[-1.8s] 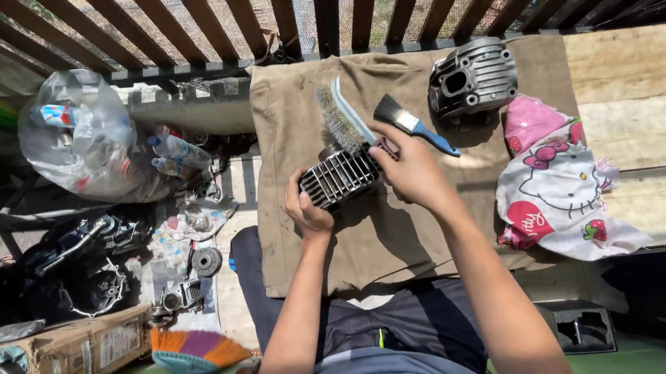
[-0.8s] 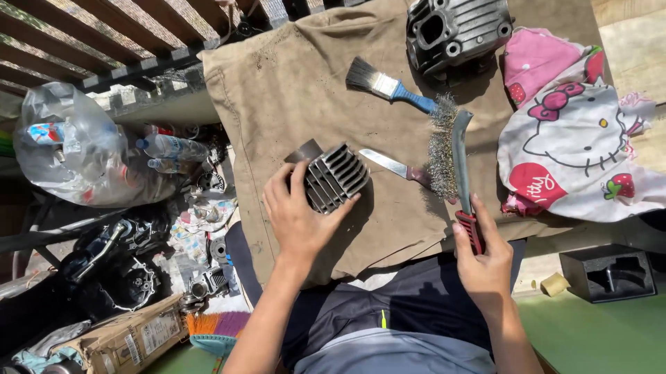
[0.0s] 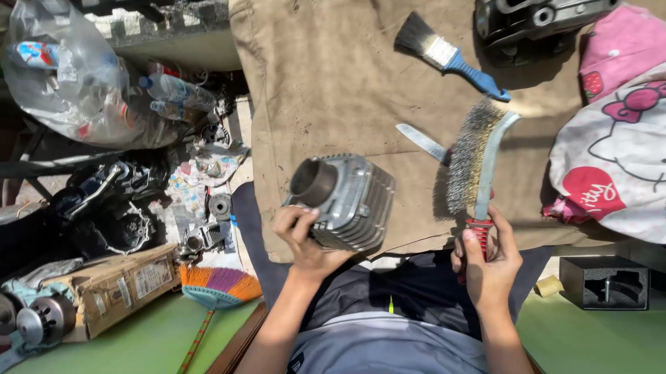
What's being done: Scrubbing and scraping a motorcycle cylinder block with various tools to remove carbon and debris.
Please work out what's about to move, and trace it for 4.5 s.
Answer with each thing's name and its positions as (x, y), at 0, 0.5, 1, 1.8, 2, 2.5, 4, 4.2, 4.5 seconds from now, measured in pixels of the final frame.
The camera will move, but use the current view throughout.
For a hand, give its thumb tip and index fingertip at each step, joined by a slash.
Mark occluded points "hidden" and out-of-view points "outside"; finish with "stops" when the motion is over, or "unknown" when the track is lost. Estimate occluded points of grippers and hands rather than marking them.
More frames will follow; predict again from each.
finned metal cylinder block: (347, 201) (347, 201) (352, 182) (347, 186) (347, 184) (350, 155) (347, 128) stops
wire brush with red handle: (482, 185) (479, 188) (477, 188) (478, 189) (477, 189) (478, 190) (520, 139) (502, 143) (440, 139)
left hand: (365, 237)/(315, 213) (373, 235)/(335, 226) (374, 213)/(335, 192) (372, 222)/(323, 203) (377, 221)/(330, 198) (376, 182)/(321, 143) (354, 175)/(287, 131) (338, 161)/(287, 126) (318, 142)/(305, 116)
right hand: (469, 235)/(485, 207) (472, 234)/(494, 204) (469, 237)/(490, 207) (465, 240)/(488, 207) (465, 242)/(487, 209) (466, 239)/(485, 206) (528, 198)/(540, 165) (520, 198)/(530, 166) (495, 218)/(494, 175)

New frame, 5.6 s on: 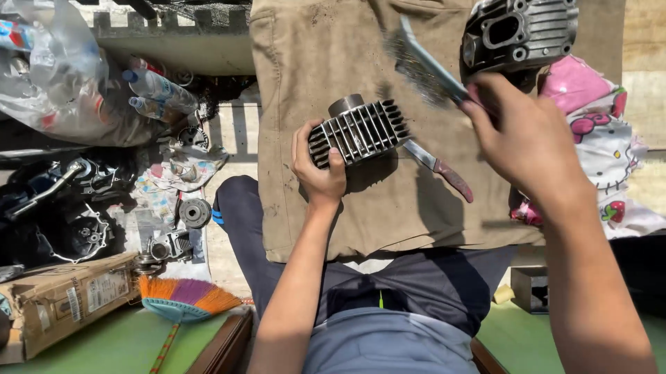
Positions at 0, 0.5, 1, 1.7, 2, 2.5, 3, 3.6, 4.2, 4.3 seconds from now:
finned metal cylinder block: (358, 132) (352, 145) (359, 141) (358, 159) (354, 153) (352, 154) stops
wire brush with red handle: (441, 79) (494, 130) (465, 147) stops
small knife with maroon handle: (436, 166) (436, 166) (442, 165) (423, 190) (423, 182) (439, 184) (423, 164) (409, 155) (412, 147) (416, 143)
left hand: (339, 147)/(322, 121) (331, 139)/(330, 107) (316, 102)/(338, 95) (338, 96)/(332, 110) (344, 97)/(336, 108) (343, 110)/(342, 108) stops
right hand: (472, 111)/(474, 84) (470, 183)/(476, 162) (449, 186)/(465, 176) (386, 193)/(383, 189) (385, 189)/(383, 187) (437, 206)/(440, 201) (447, 199)/(421, 171) (455, 173)/(411, 159) (457, 175)/(427, 154) (455, 170)/(429, 150)

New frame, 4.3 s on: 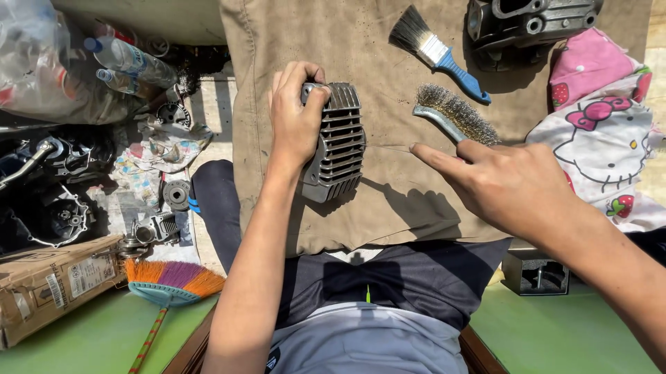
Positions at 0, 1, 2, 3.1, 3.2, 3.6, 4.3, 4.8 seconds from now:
small knife with maroon handle: (406, 150) (399, 153) (418, 155) (412, 178) (412, 181) (427, 178) (407, 182) (393, 190)
right hand: (452, 165)/(424, 141) (433, 167)/(414, 146) (460, 169)/(440, 145) (444, 193)/(436, 171) (446, 193)/(435, 174) (468, 192)/(445, 170) (450, 199)/(428, 174) (441, 203)/(402, 170)

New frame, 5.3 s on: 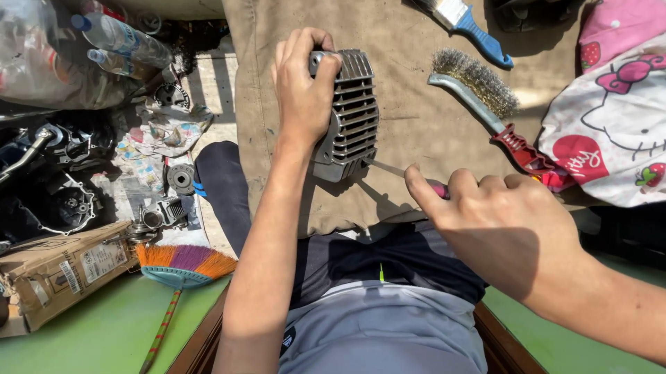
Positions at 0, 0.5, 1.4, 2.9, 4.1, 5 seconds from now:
finned metal cylinder block: (346, 115) (347, 121) (348, 119) (354, 123) (360, 125) (364, 123)
small knife with maroon handle: (409, 176) (408, 170) (404, 165) (420, 124) (434, 143) (427, 138)
left hand: (336, 57)/(335, 55) (346, 69)/(338, 60) (347, 68)/(337, 60) (344, 70)/(343, 63) (347, 75)/(353, 68) (344, 71)/(351, 63)
right hand: (463, 191)/(427, 155) (456, 192)/(418, 151) (439, 184)/(415, 147) (445, 149)/(440, 115) (466, 157)/(435, 118) (472, 159)/(435, 120)

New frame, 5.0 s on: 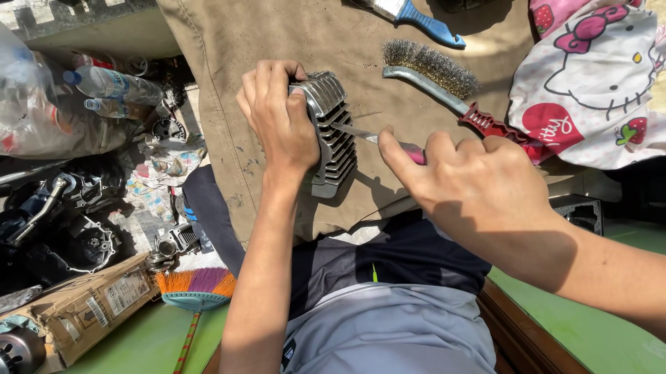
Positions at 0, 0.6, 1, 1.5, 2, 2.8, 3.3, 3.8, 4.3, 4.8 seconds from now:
small knife with maroon handle: (386, 141) (395, 120) (386, 135) (434, 105) (415, 146) stops
paintbrush with blue handle: (403, 10) (403, 10) (403, 10) (403, 10) (403, 10) (428, 80) (429, 123) (434, 88) (401, 101) (394, 136)
left hand: (296, 90)/(308, 79) (303, 93)/(313, 85) (309, 97)/(317, 88) (306, 97)/(315, 86) (304, 92)/(313, 84) (305, 94)/(311, 85) (306, 89)/(313, 80) (311, 94)/(314, 83) (299, 97)/(306, 84) (293, 97)/(302, 80)
right hand: (437, 154)/(392, 121) (437, 134)/(407, 110) (436, 153)/(395, 115) (471, 112)/(451, 88) (479, 39)/(481, 35) (450, 77)/(460, 57) (443, 120)/(445, 107) (430, 84)/(427, 75) (394, 99)/(391, 91) (385, 137)/(384, 126)

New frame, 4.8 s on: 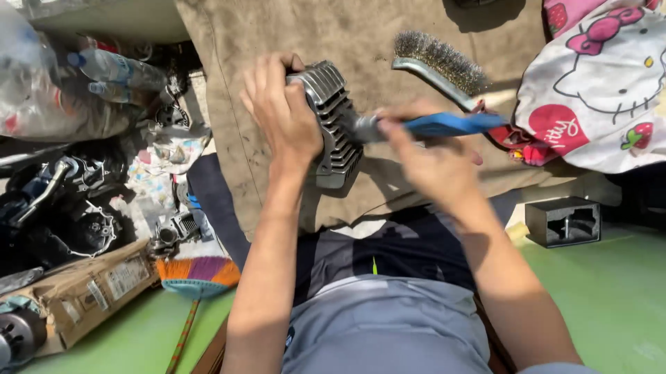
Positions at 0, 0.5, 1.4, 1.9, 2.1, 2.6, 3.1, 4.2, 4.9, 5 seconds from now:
paintbrush with blue handle: (393, 128) (423, 122) (416, 141) (442, 124) (423, 112) (384, 87) (367, 94) (425, 65) (445, 57) (444, 75)
left hand: (295, 86)/(305, 70) (280, 77)/(294, 68) (277, 74)/(293, 69) (279, 76)/(294, 67) (281, 77)/(296, 66) (289, 82)/(299, 68) (289, 91)/(297, 78) (302, 80)/(304, 74) (305, 90)/(310, 80) (296, 97)/(305, 88)
right hand: (385, 129)/(384, 118) (423, 113)/(424, 107) (416, 140)/(427, 133) (440, 118)/(446, 113) (410, 106)/(413, 100) (372, 88)/(369, 79) (348, 112)/(349, 100) (409, 61)/(412, 58) (437, 49)/(436, 41) (444, 62)/(447, 56)

